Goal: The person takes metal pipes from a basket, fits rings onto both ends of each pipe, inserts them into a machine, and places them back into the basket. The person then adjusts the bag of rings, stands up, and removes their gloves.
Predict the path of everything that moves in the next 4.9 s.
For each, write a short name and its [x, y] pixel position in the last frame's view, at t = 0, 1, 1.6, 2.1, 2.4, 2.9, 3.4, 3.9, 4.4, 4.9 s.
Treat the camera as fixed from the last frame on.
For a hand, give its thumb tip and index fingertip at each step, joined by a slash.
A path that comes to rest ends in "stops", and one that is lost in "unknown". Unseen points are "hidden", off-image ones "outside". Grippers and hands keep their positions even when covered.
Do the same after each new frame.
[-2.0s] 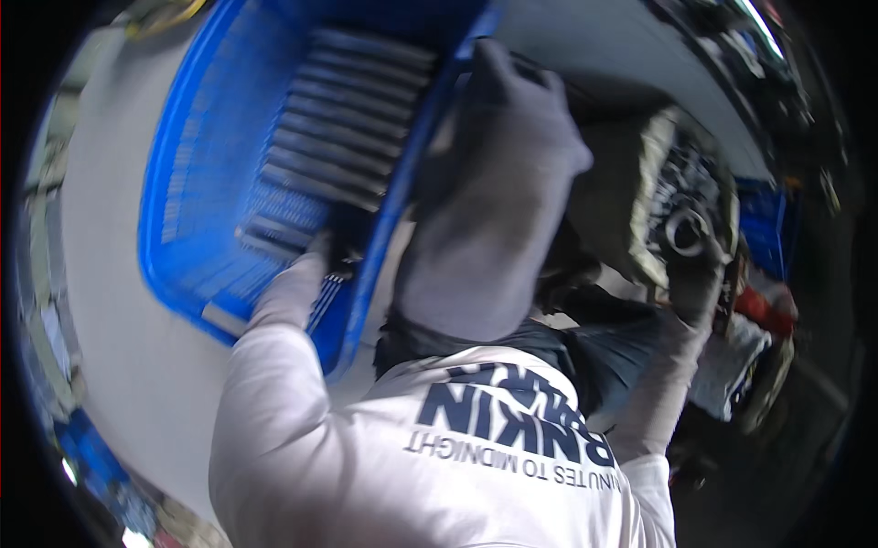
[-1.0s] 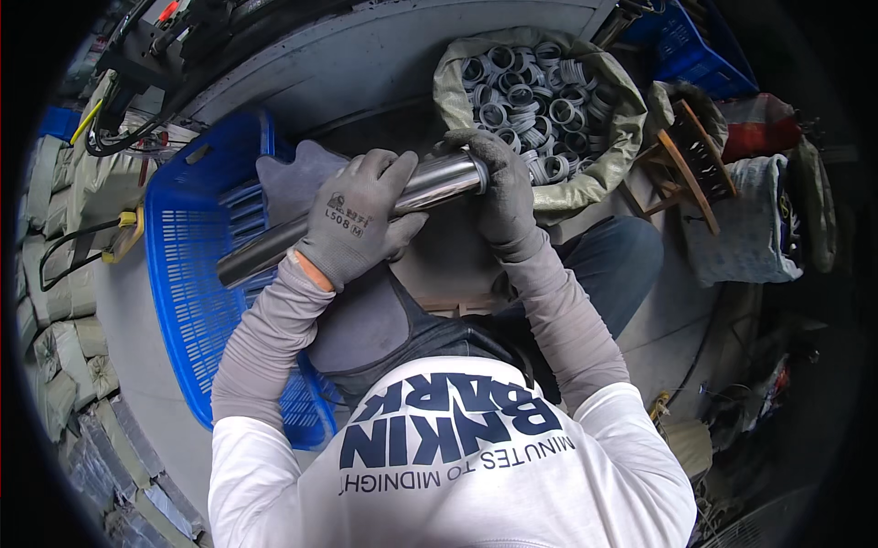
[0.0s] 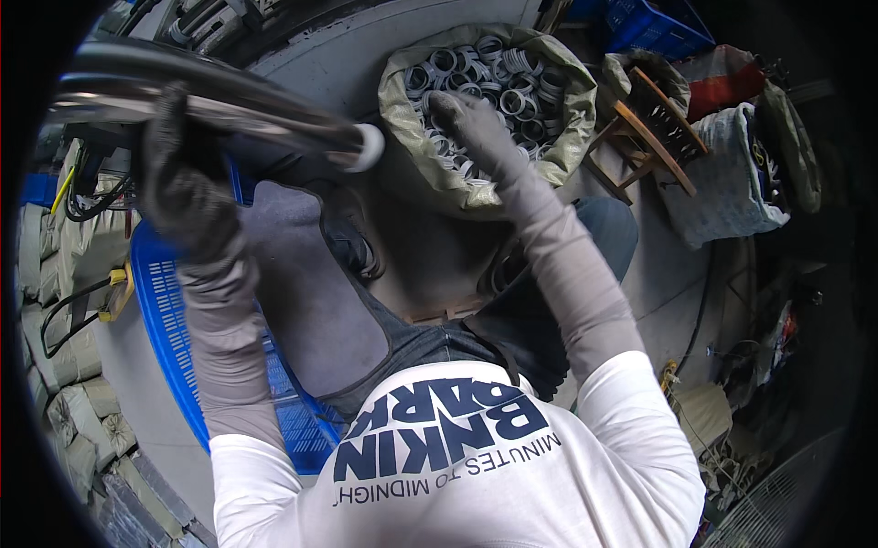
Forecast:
shiny metal pipe: [213, 99] [308, 228] [323, 228] [323, 234] [317, 239] [308, 229] [306, 214] outside outside outside
white plastic ring: [365, 147] [209, 311] [214, 304] [214, 301] [207, 302] [209, 313] [203, 305] [152, 47] [179, 37] hidden
white plastic ring: hidden [499, 113] [448, 159] [439, 169] [428, 162] [411, 152] [412, 145] outside outside hidden
white plastic ring: hidden hidden hidden hidden hidden hidden [506, 111] [519, 115] [515, 121] [522, 122]
left hand: [197, 135]/[177, 95] [330, 242]/[315, 182] [346, 242]/[335, 181] [352, 243]/[344, 181] [348, 249]/[345, 185] [319, 248]/[303, 197] [312, 240]/[302, 184] outside outside [278, 373]/[274, 364]
right hand: [435, 108]/[432, 98] [498, 100]/[472, 92] [424, 166]/[425, 128] [419, 159]/[413, 145] [423, 152]/[408, 157] [484, 174]/[504, 164] [518, 105]/[485, 85] [540, 92]/[501, 88] [529, 102]/[500, 97] [512, 138]/[506, 103]

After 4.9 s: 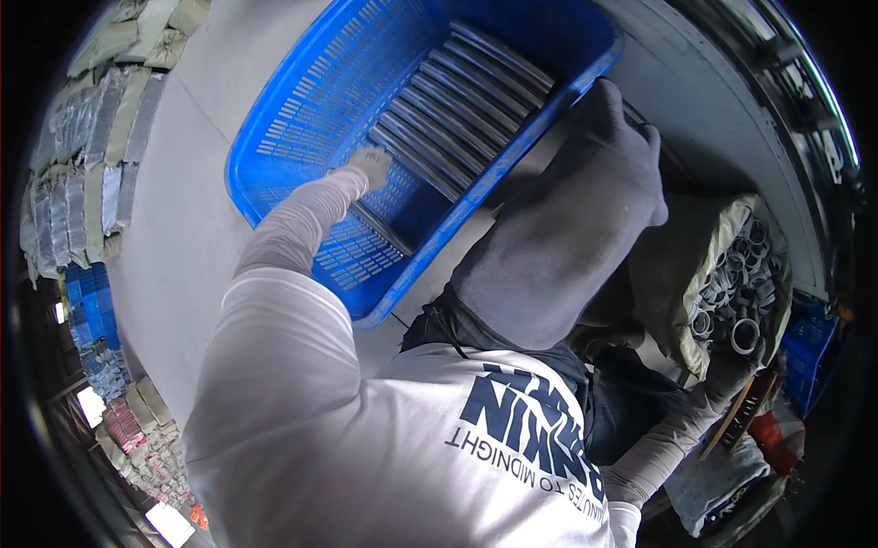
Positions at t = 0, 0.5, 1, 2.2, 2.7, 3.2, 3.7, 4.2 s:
shiny metal pipe: [377, 226] [374, 210] [492, 37] [749, 324] hidden [734, 297] [720, 290] [707, 284]
white plastic ring: [745, 336] [739, 338] [731, 300] hidden [765, 278] [605, 183] [593, 165] [587, 154]
left hand: [380, 174]/[384, 162] [409, 239]/[409, 233] [483, 58]/[487, 23] [691, 325]/[742, 312] unknown
right hand: [733, 333]/[754, 315] [716, 333]/[742, 323] [754, 307]/[743, 267] [717, 286]/[717, 275] [728, 283]/[742, 278] [716, 309]/[730, 289] [723, 317]/[746, 298] [741, 309]/[743, 292]

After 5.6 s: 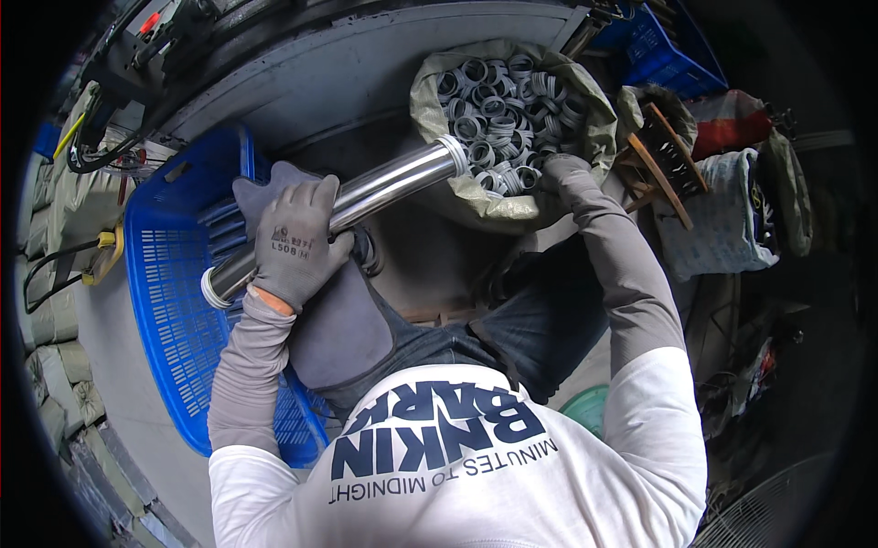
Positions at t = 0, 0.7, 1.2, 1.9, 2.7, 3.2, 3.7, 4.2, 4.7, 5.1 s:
shiny metal pipe: [333, 215] [334, 215] [331, 215] [329, 160] outside outside outside outside hidden hidden
shiny metal pipe: hidden hidden hidden hidden hidden hidden [281, 321] [246, 307] [315, 235] [325, 233]
white plastic ring: [213, 288] [213, 290] [210, 291] [193, 231] [211, 1] hidden hidden hidden hidden hidden
white plastic ring: [454, 155] [450, 157] [448, 157] [463, 116] outside hidden hidden hidden hidden hidden
white plastic ring: hidden hidden [523, 110] [542, 136] [540, 137] [487, 175] [492, 173] [501, 169] [455, 178] [447, 189]
left hand: [340, 234]/[334, 182] [336, 236]/[333, 182] [336, 238]/[331, 185] [326, 182]/[328, 122] outside [220, 253]/[211, 239] [303, 323]/[302, 315] [263, 306]/[249, 299] [356, 245]/[354, 181] [389, 237]/[381, 179]
right hand: [545, 186]/[549, 175] [503, 173]/[509, 151] [536, 111]/[517, 109] [565, 134]/[541, 107] [562, 120]/[526, 115] [483, 193]/[480, 169] [531, 166]/[517, 149] [497, 157]/[481, 139] [452, 156]/[424, 151] [444, 171]/[424, 166]

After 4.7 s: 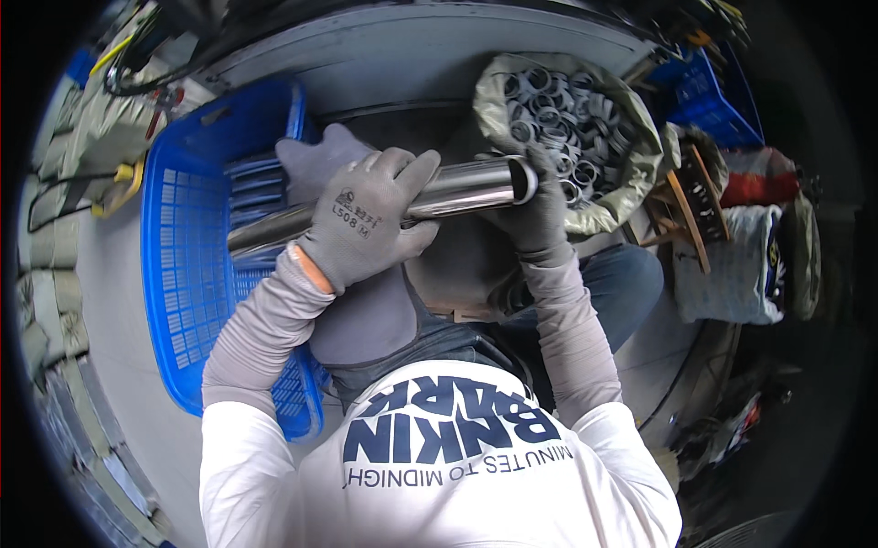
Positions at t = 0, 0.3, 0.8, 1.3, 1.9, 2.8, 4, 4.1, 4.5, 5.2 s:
shiny metal pipe: [373, 204] [381, 205] [379, 208] [393, 35] [389, 190] [381, 205] [384, 184] [380, 181] outside outside
white plastic ring: [521, 179] [513, 188] [529, 165] [548, 137] [250, 248] [244, 238] [239, 242] [233, 238] outside hidden
white plastic ring: hidden hidden hidden hidden [541, 138] [505, 183] [505, 151] [502, 150] outside hidden
left hand: [413, 224]/[427, 158] [444, 223]/[451, 163] [447, 223]/[466, 163] [391, 65]/outside [408, 211]/[416, 159] [426, 219]/[427, 178] [381, 210]/[385, 154] [378, 203]/[383, 145] outside outside
right hand: [524, 157]/[495, 146] [516, 170]/[493, 160] [496, 162]/[491, 156] [533, 119]/[529, 103] [548, 140]/[547, 123] [519, 158]/[496, 149] [601, 157]/[587, 140] [607, 155]/[584, 132] [626, 154]/[600, 124] [625, 150]/[601, 123]

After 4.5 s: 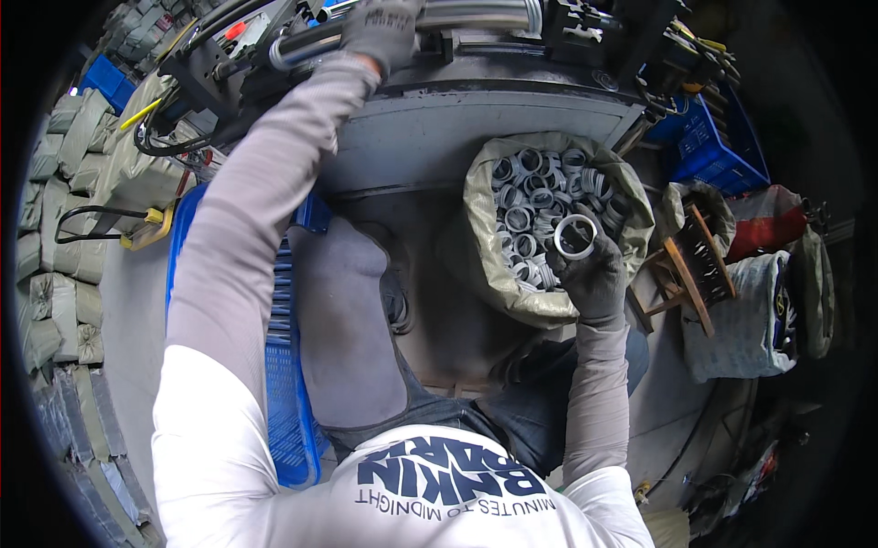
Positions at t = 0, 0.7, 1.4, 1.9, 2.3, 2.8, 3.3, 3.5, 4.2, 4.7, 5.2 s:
shiny metal pipe: [405, 19] [411, 6] outside hidden hidden hidden hidden hidden hidden hidden hidden
shiny metal pipe: hidden hidden [307, 343] [294, 365] [329, 284] [365, 294] [364, 294] [360, 295] [302, 158] [366, 281] [381, 284]
white plastic ring: [575, 237] [570, 232] [573, 255] [506, 262] [503, 265] [484, 285] [482, 284] [481, 276] [475, 242] [260, 325] [258, 317]
left hand: [411, 31]/[416, 6] [357, 100]/[366, 70] [327, 343]/[328, 337] [298, 345]/[294, 343] [339, 303]/[335, 252] [417, 315]/[423, 273] [419, 313]/[424, 275] [420, 311]/[424, 276] [309, 195]/[297, 145] [391, 302]/[398, 257] [396, 304]/[406, 257]
right hand: [602, 238]/[580, 209] [602, 234]/[582, 206] [558, 270]/[564, 240] [522, 246]/[499, 228] [523, 237]/[484, 232] [480, 269]/[469, 253] [480, 266]/[466, 255] [475, 260]/[461, 255] [513, 205]/[506, 198] [560, 247]/[573, 236] [514, 251]/[507, 228]

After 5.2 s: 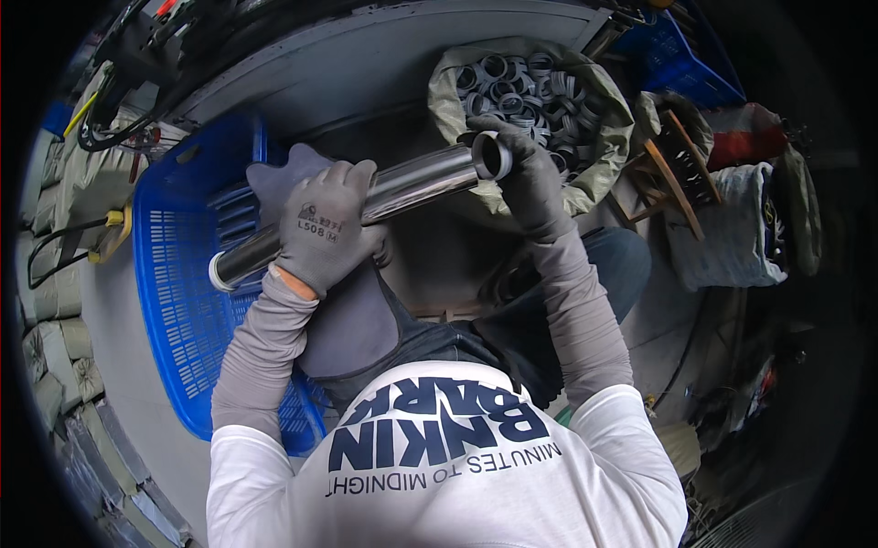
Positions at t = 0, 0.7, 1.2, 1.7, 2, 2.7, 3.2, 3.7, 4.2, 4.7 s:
shiny metal pipe: [350, 212] [347, 215] [326, 207] [335, 202] [321, 134] outside outside outside hidden hidden
shiny metal pipe: hidden hidden hidden hidden hidden hidden hidden [271, 289] [271, 358] [202, 252]
white plastic ring: [219, 271] [218, 268] [210, 292] [218, 280] [184, 206] outside hidden hidden hidden hidden
white plastic ring: [491, 156] [478, 173] [443, 143] [452, 140] [462, 71] outside hidden hidden hidden hidden
white plastic ring: hidden hidden hidden hidden [519, 144] hidden hidden [546, 167] [495, 151] [497, 158]
left hand: [368, 224]/[371, 169] [383, 224]/[376, 186] [341, 227]/[337, 173] [345, 224]/[334, 172] [330, 143]/[325, 89] outside [237, 116]/[232, 91] [294, 284]/[293, 279] [314, 307]/[311, 303] [174, 266]/[177, 249]
right hand: [491, 147]/[479, 125] [442, 178]/[451, 146] [497, 107]/[491, 102] [503, 149]/[510, 134] [535, 143]/[520, 124] [491, 202]/[483, 173] [497, 179]/[495, 152] [549, 160]/[544, 143] [519, 151]/[510, 124] [519, 131]/[466, 133]

